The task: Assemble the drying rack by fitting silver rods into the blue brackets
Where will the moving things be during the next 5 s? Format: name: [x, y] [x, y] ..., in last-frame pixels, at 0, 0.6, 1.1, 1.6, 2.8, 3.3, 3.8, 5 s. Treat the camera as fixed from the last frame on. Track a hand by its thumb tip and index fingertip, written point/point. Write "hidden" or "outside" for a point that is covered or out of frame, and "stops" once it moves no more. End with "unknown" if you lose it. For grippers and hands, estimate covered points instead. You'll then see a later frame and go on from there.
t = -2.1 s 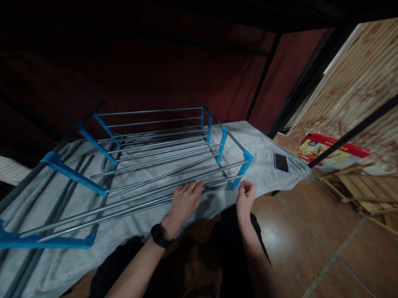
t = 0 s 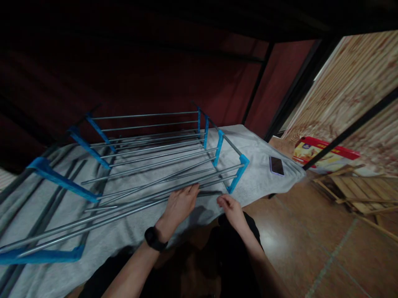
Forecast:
drying rack frame with blue brackets: [162, 160] [161, 158] [161, 157] [161, 158] [151, 167] stops
silver rod: [169, 199] [166, 199] [166, 199] [165, 199] [160, 203] [165, 202] [157, 211] [157, 207]
left hand: [196, 193]/[199, 186] [196, 192]/[199, 184] [193, 194]/[199, 185] [188, 195]/[198, 185] [193, 197]/[202, 187] [191, 200]/[197, 191] [182, 235]/[191, 224] [2, 271]/[29, 251]
right hand: [220, 200]/[217, 203] [233, 180]/[232, 179] [232, 182]/[232, 176] [232, 183]/[232, 176] [236, 190]/[242, 180] [177, 215]/[161, 211] [160, 225]/[140, 220] [118, 229]/[102, 225]

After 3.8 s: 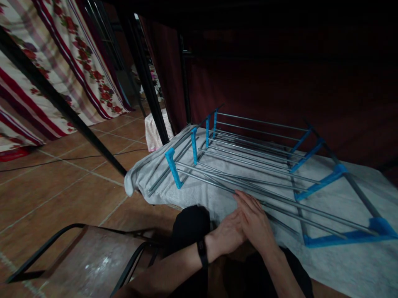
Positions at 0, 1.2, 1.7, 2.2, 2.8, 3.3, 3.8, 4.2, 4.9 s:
silver rod: [243, 197] [240, 193] [242, 193] [243, 194] [244, 194] [247, 196] [246, 197] [245, 196] [251, 198]
left hand: [251, 232]/[261, 231] [174, 172]/[178, 170] [177, 173]/[181, 169] [180, 175]/[179, 168] [182, 176]/[183, 171] [183, 175]/[185, 172] [184, 176]/[185, 173] [184, 176]/[186, 174] [185, 175]/[180, 165]
right hand: [242, 210]/[231, 195] [213, 189]/[206, 180] [215, 189]/[208, 180] [217, 191]/[209, 181] [219, 192]/[210, 181] [218, 191]/[211, 182] [219, 192]/[211, 182] [219, 191]/[211, 181] [225, 206]/[216, 193]

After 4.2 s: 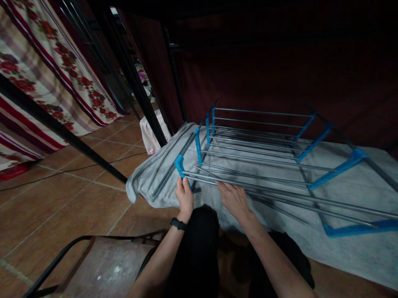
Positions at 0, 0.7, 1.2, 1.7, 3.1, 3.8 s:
silver rod: [257, 189] [257, 189] [257, 189] [260, 184] [265, 185] [268, 184]
left hand: [186, 179]/[187, 176] [186, 178]/[180, 168] [187, 174]/[174, 162] [187, 173]/[185, 164] [185, 175]/[180, 163] [186, 174]/[184, 165]
right hand: [224, 190]/[214, 181] [231, 205]/[221, 193] [241, 214]/[230, 200] [215, 183]/[209, 174] [211, 177]/[196, 165] [210, 176]/[197, 166]

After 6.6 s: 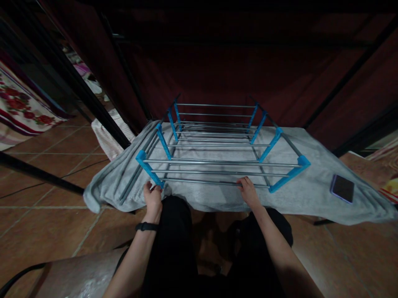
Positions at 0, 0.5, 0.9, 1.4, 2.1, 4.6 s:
drying rack frame with blue brackets: [215, 144] [215, 144] [215, 144] [215, 145] [217, 146] [223, 142]
left hand: [160, 186]/[152, 181] [161, 191]/[158, 184] [165, 189]/[163, 185] [164, 184]/[161, 183] [164, 190]/[164, 186] [270, 191]/[269, 190]
right hand: [242, 187]/[237, 184] [241, 188]/[237, 185] [246, 190]/[241, 187] [250, 192]/[245, 190] [247, 193]/[244, 191] [239, 191]/[234, 185]

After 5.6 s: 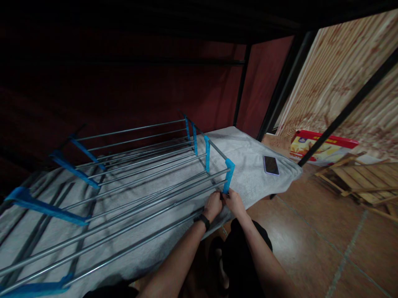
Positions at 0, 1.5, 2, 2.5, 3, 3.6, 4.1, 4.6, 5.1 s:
drying rack frame with blue brackets: [159, 168] [152, 171] [151, 171] [151, 170] [143, 176] [143, 182] [135, 186] [135, 186] [139, 179]
silver rod: [159, 233] [158, 232] [157, 232] [156, 231] [155, 231] [167, 227] [163, 230] [158, 230] [155, 235]
right hand: [225, 195]/[223, 195] [228, 200]/[224, 200] [227, 201]/[223, 200] [226, 199]/[223, 199] [221, 195]/[223, 199] [222, 198]/[227, 201] [218, 211]/[221, 207] [219, 203]/[219, 200] [222, 196]/[221, 197]

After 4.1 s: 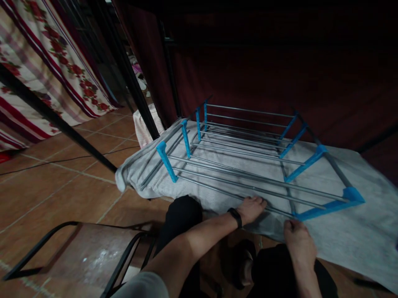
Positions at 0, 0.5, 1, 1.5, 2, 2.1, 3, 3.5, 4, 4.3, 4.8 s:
left hand: [261, 209]/[267, 207] [260, 209]/[260, 207] [288, 216]/[291, 215] [288, 216]/[294, 214] [289, 216]/[294, 215] [289, 216]/[294, 215] [288, 215]/[294, 215] [288, 215]/[293, 216] [287, 215]/[293, 216] [290, 220]/[291, 218] [238, 213]/[244, 207]
right hand: [289, 222]/[290, 221] [295, 216]/[294, 214] [301, 213]/[296, 213] [300, 213]/[297, 218] [299, 213]/[296, 217] [299, 213]/[297, 218] [300, 215]/[297, 218] [301, 217]/[295, 215] [300, 221]/[295, 217] [299, 222]/[295, 219] [275, 221]/[269, 212]

